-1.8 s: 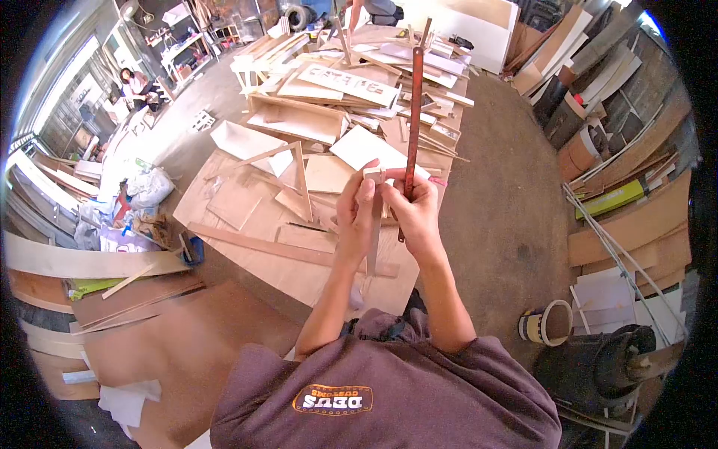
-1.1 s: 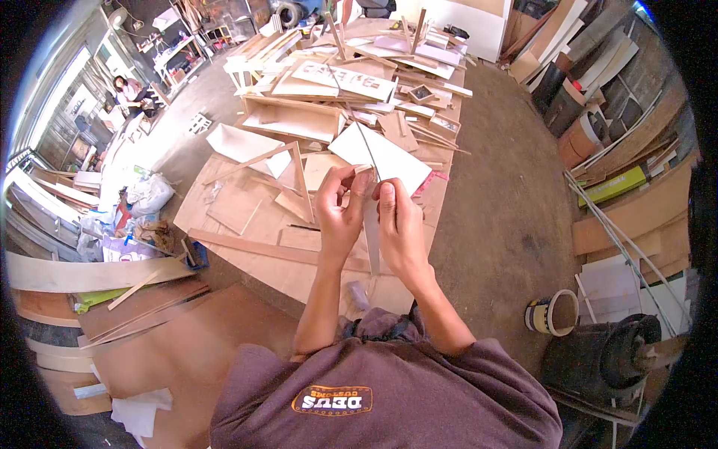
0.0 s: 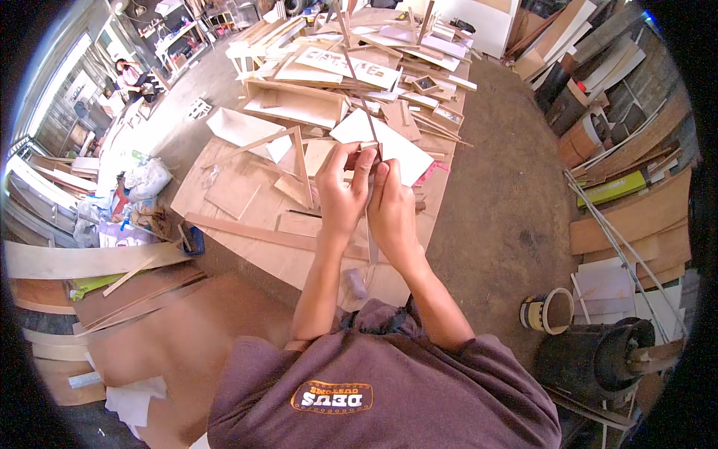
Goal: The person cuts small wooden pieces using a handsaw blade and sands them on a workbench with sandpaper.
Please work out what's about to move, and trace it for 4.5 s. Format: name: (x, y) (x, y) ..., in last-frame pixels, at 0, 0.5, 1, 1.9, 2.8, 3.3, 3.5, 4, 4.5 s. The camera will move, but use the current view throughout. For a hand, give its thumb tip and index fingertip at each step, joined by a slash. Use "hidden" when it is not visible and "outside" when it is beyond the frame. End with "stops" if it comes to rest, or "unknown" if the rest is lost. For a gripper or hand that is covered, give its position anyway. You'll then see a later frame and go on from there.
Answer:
reddish hacksaw blade: (366, 112) (377, 156) (392, 183) (371, 95) (360, 155) (369, 144) (382, 123) (379, 112) (407, 113)
thin wooden strip: (369, 208) (373, 199) (354, 195) (378, 220) (360, 191) (366, 204) (376, 215) (383, 219) (402, 221)
left hand: (372, 150)/(365, 148) (369, 137)/(361, 138) (329, 137)/(331, 142) (375, 137)/(371, 137) (344, 127)/(343, 132) (361, 147)/(359, 147) (379, 151)/(375, 152) (385, 151)/(381, 154) (419, 159)/(407, 166)
right hand: (377, 168)/(381, 174) (381, 201)/(383, 201) (404, 220)/(404, 226) (386, 158)/(385, 165) (373, 194)/(375, 202) (372, 180)/(377, 180) (389, 191)/(394, 188) (397, 180)/(399, 171) (424, 180)/(425, 179)

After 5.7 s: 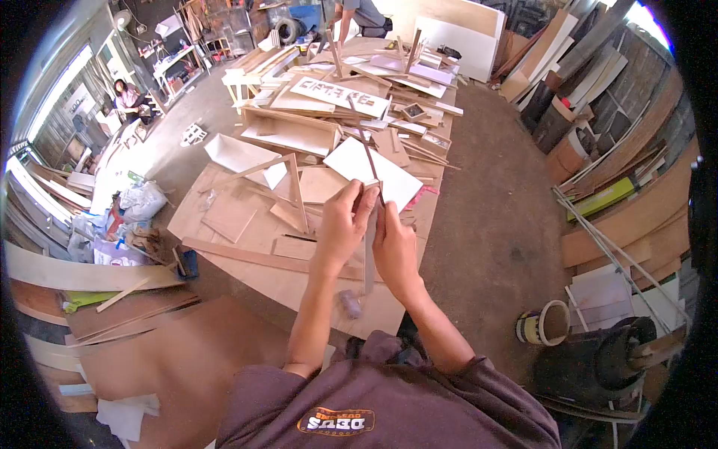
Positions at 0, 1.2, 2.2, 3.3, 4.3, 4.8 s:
reddish hacksaw blade: (370, 161) (361, 184) (383, 192) (389, 199) (403, 163) (388, 174)
thin wooden strip: (370, 236) (364, 223) (375, 233) (378, 225) (392, 243) (389, 241)
left hand: (373, 189)/(363, 199) (357, 184)/(349, 198) (377, 190)/(366, 197) (377, 178)/(368, 187) (401, 194)/(391, 199) (388, 189)/(380, 199)
right hand: (381, 215)/(384, 214) (376, 220)/(379, 205) (391, 231)/(393, 227) (398, 239)/(399, 233) (409, 216)/(410, 217) (396, 208)/(400, 208)

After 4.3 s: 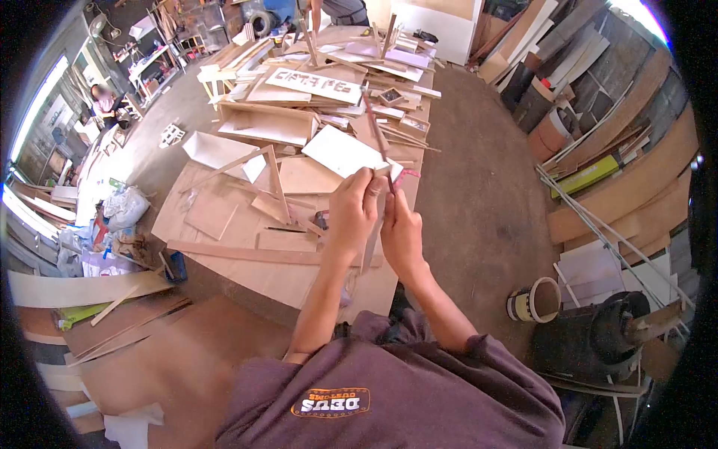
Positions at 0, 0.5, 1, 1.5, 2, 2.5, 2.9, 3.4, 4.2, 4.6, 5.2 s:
reddish hacksaw blade: (380, 146) (366, 158) (355, 179) (358, 206) (373, 221) (364, 142) (362, 131) (379, 124) (378, 127) (358, 124) (377, 118)
thin wooden strip: (374, 228) (371, 226) (361, 213) (349, 219) (326, 188) (341, 228) (347, 222) (357, 225) (335, 209) (325, 204) (344, 211)
left hand: (380, 177)/(370, 184) (367, 173)/(359, 183) (345, 170)/(339, 183) (320, 171)/(321, 185) (259, 143)/(271, 159) (305, 159)/(315, 176) (322, 159)/(333, 167) (340, 164)/(346, 175) (317, 164)/(326, 170) (330, 157)/(328, 154) (328, 163)/(338, 158)
right hand: (390, 199)/(391, 200) (376, 192)/(381, 192) (373, 219)/(377, 220) (377, 236)/(384, 242) (382, 242)/(384, 248) (352, 184)/(349, 184) (347, 166)/(342, 167) (349, 169)/(350, 166) (339, 160)/(338, 163) (337, 153)/(332, 159) (352, 145)/(347, 154)

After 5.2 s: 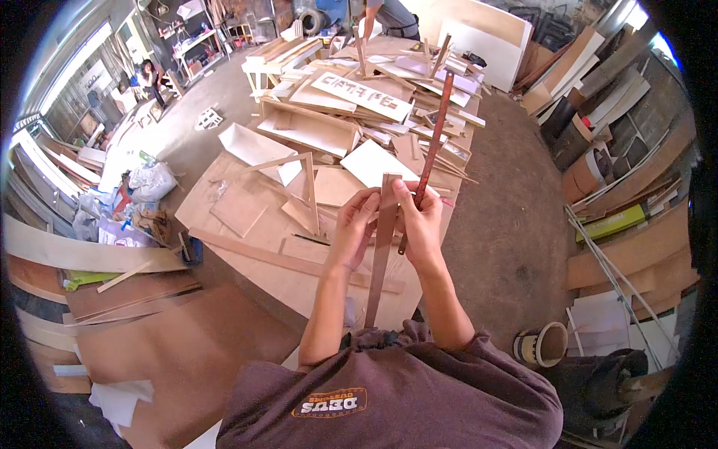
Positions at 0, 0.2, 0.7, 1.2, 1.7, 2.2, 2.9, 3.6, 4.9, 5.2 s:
reddish hacksaw blade: (431, 157) (435, 175) (461, 215) (444, 210) (462, 240) (474, 235) (322, 305) (355, 321) hidden hidden
thin wooden strip: (381, 247) (385, 265) (395, 301) (379, 304) (411, 347) (433, 346) (299, 347) (363, 337) (391, 321) (391, 318)
left hand: (374, 195)/(383, 189) (379, 210)/(390, 206) (404, 252)/(409, 245) (385, 292)/(382, 281) (404, 352)/(398, 346) (427, 354)/(423, 344) (308, 357)/(306, 355) (372, 333)/(374, 336) (359, 350)/(360, 355) (362, 342)/(364, 347)
right hand: (401, 181)/(394, 188) (404, 202)/(397, 208) (429, 238)/(419, 244) (410, 241)/(408, 239) (446, 265)/(448, 271) (455, 255)/(450, 257) (354, 332)/(351, 328) (374, 325)/(376, 320) (365, 355)/(355, 356) (368, 358)/(361, 358)

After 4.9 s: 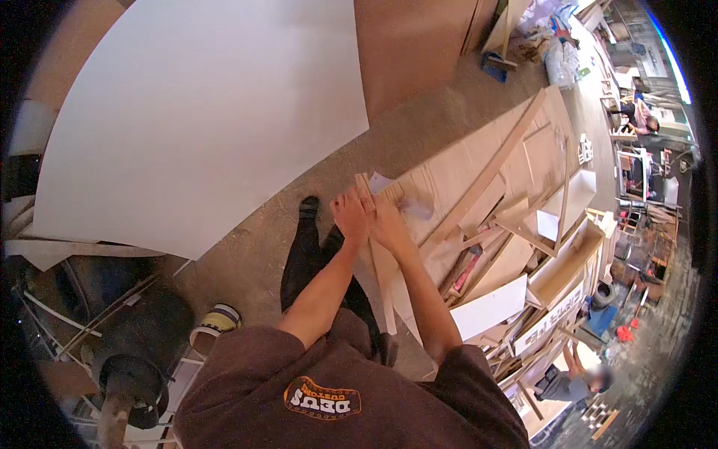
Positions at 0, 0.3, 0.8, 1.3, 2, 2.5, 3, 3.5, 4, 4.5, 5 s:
left hand: (363, 194)/(354, 189) (368, 202)/(360, 198) (369, 199)/(361, 199) (369, 196)/(360, 200) (370, 195)/(361, 201) (367, 195)/(363, 196) (368, 199)/(365, 201) (368, 201)/(361, 201) (370, 194)/(359, 200) (373, 195)/(364, 197) (370, 195)/(358, 198)
right hand: (368, 208)/(370, 192) (361, 208)/(364, 198) (372, 220)/(369, 212) (369, 217)/(363, 202) (376, 224)/(373, 210) (355, 202)/(351, 184) (379, 234)/(378, 218) (360, 207)/(360, 192) (377, 237)/(373, 214) (363, 212)/(360, 190) (371, 229)/(369, 204)

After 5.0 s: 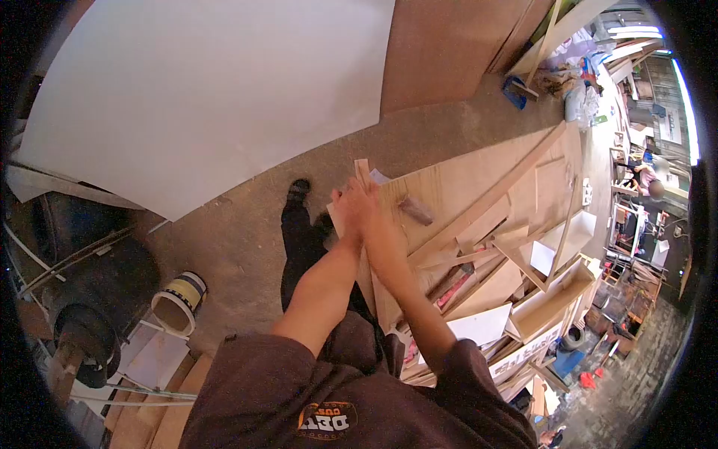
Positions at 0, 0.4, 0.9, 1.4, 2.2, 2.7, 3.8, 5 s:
reddish hacksaw blade: hidden (374, 223) (376, 221) (377, 221) (382, 212) (428, 225) (507, 418) outside
thin wooden strip: (368, 249) (371, 248) (368, 248) (369, 247) (366, 245) (369, 238) (469, 414) (492, 444)
left hand: (371, 186)/(357, 187) (373, 189)/(360, 192) (372, 182)/(360, 188) (370, 183)/(361, 189) (373, 188)/(360, 187) (376, 184)/(360, 186) (519, 415)/(481, 413) outside/(499, 444)
right hand: (368, 221)/(371, 194) (384, 245)/(383, 217) (383, 255)/(383, 239) (388, 253)/(385, 233) (384, 231)/(391, 200) (426, 254)/(427, 240) (454, 424)/(467, 418) (475, 444)/(474, 441)

